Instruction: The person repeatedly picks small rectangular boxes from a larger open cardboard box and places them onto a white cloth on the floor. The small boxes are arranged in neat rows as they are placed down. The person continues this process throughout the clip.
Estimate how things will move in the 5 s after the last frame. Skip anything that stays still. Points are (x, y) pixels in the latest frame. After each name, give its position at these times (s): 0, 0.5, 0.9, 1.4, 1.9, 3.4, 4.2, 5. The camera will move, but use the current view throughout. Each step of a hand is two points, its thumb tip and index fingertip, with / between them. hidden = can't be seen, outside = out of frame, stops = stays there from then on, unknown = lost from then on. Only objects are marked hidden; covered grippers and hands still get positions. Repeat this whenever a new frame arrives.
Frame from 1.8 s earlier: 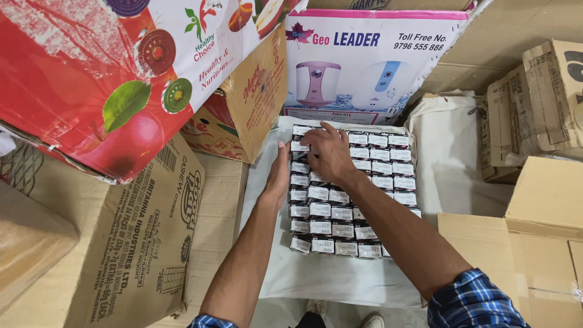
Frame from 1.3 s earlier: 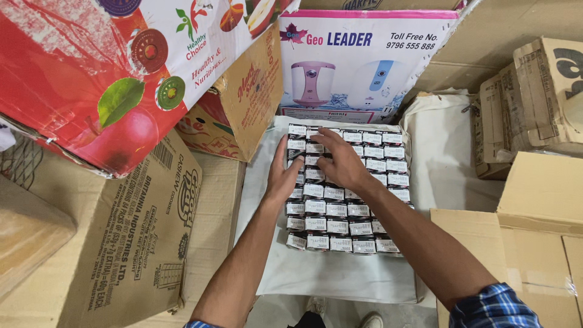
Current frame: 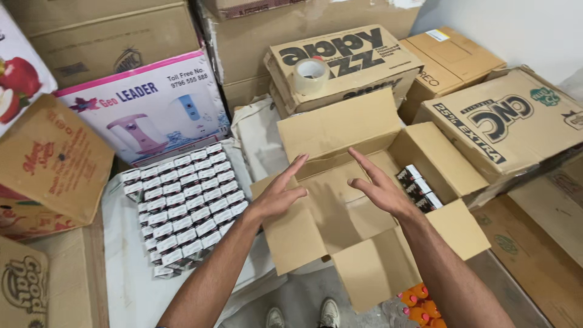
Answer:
small black-and-white drink carton: (407, 176) (411, 176) (407, 178) (395, 182) (391, 181) (258, 193) (137, 206) (139, 203)
left hand: (305, 193)/(307, 155) (375, 191)/(374, 158) (396, 179)/(390, 155) (409, 185)/(402, 165) (404, 183)/(391, 159) (248, 203)/(240, 183) (81, 216)/(99, 203) (89, 217)/(114, 208)
right hand: (351, 185)/(350, 149) (419, 187)/(421, 157) (419, 184)/(419, 159) (419, 188)/(410, 167) (416, 186)/(410, 171) (260, 204)/(252, 181) (130, 213)/(128, 194) (134, 202)/(130, 197)

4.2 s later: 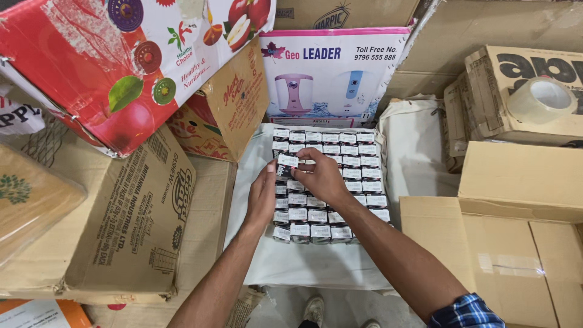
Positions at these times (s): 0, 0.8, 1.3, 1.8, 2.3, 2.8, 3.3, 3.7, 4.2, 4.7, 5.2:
small black-and-white drink carton: outside outside outside outside outside outside outside outside outside outside (560, 252)
left hand: (271, 164)/(279, 155) (260, 161)/(273, 160) (281, 175)/(277, 152) (336, 208)/(337, 161) (460, 223)/(469, 173) outside outside outside outside outside outside/(561, 224)
right hand: (295, 174)/(297, 155) (290, 161)/(287, 154) (316, 164)/(308, 147) (390, 206)/(392, 170) (540, 245)/(547, 204) outside outside outside outside outside outside

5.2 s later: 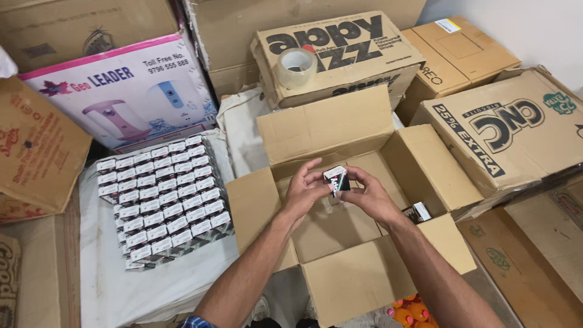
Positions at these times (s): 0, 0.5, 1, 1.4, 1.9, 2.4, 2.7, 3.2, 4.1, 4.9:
small black-and-white drink carton: (336, 179) (267, 185) (180, 199) (133, 209) (104, 208) stops
left hand: (334, 190)/(321, 159) (256, 191)/(249, 171) (154, 213)/(143, 193) (102, 220)/(91, 204) (41, 227)/(67, 217) (35, 224)/(64, 213) (67, 224)/(58, 210) (105, 231)/(100, 188) (306, 211)/(314, 166) (404, 226)/(414, 204)
right hand: (340, 198)/(341, 168) (261, 199)/(257, 175) (173, 215)/(169, 188) (115, 220)/(111, 199) (82, 216)/(82, 198) (84, 215)/(80, 193) (85, 218)/(90, 187) (148, 212)/(150, 175) (363, 195)/(363, 160) (433, 212)/(432, 216)

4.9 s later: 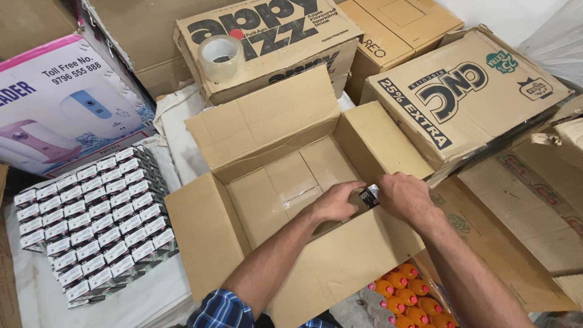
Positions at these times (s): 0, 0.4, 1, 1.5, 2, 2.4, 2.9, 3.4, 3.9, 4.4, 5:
small black-and-white drink carton: (370, 195) (371, 193) (371, 187) (349, 183) (299, 193) (218, 205) (99, 234) (7, 278) (18, 269) (22, 266) (23, 266)
left hand: (355, 211)/(365, 186) (373, 201)/(371, 184) (365, 198)/(363, 188) (349, 191)/(349, 165) (289, 189)/(292, 171) (188, 203)/(201, 189) (52, 246)/(69, 235) outside outside outside outside
right hand: (383, 192)/(383, 196) (383, 190)/(378, 190) (381, 185)/(373, 181) (358, 196)/(351, 170) (298, 208)/(298, 176) (218, 216)/(213, 188) (101, 246)/(85, 226) outside (3, 277)/outside (11, 278)/(7, 272) (14, 280)/(10, 272)

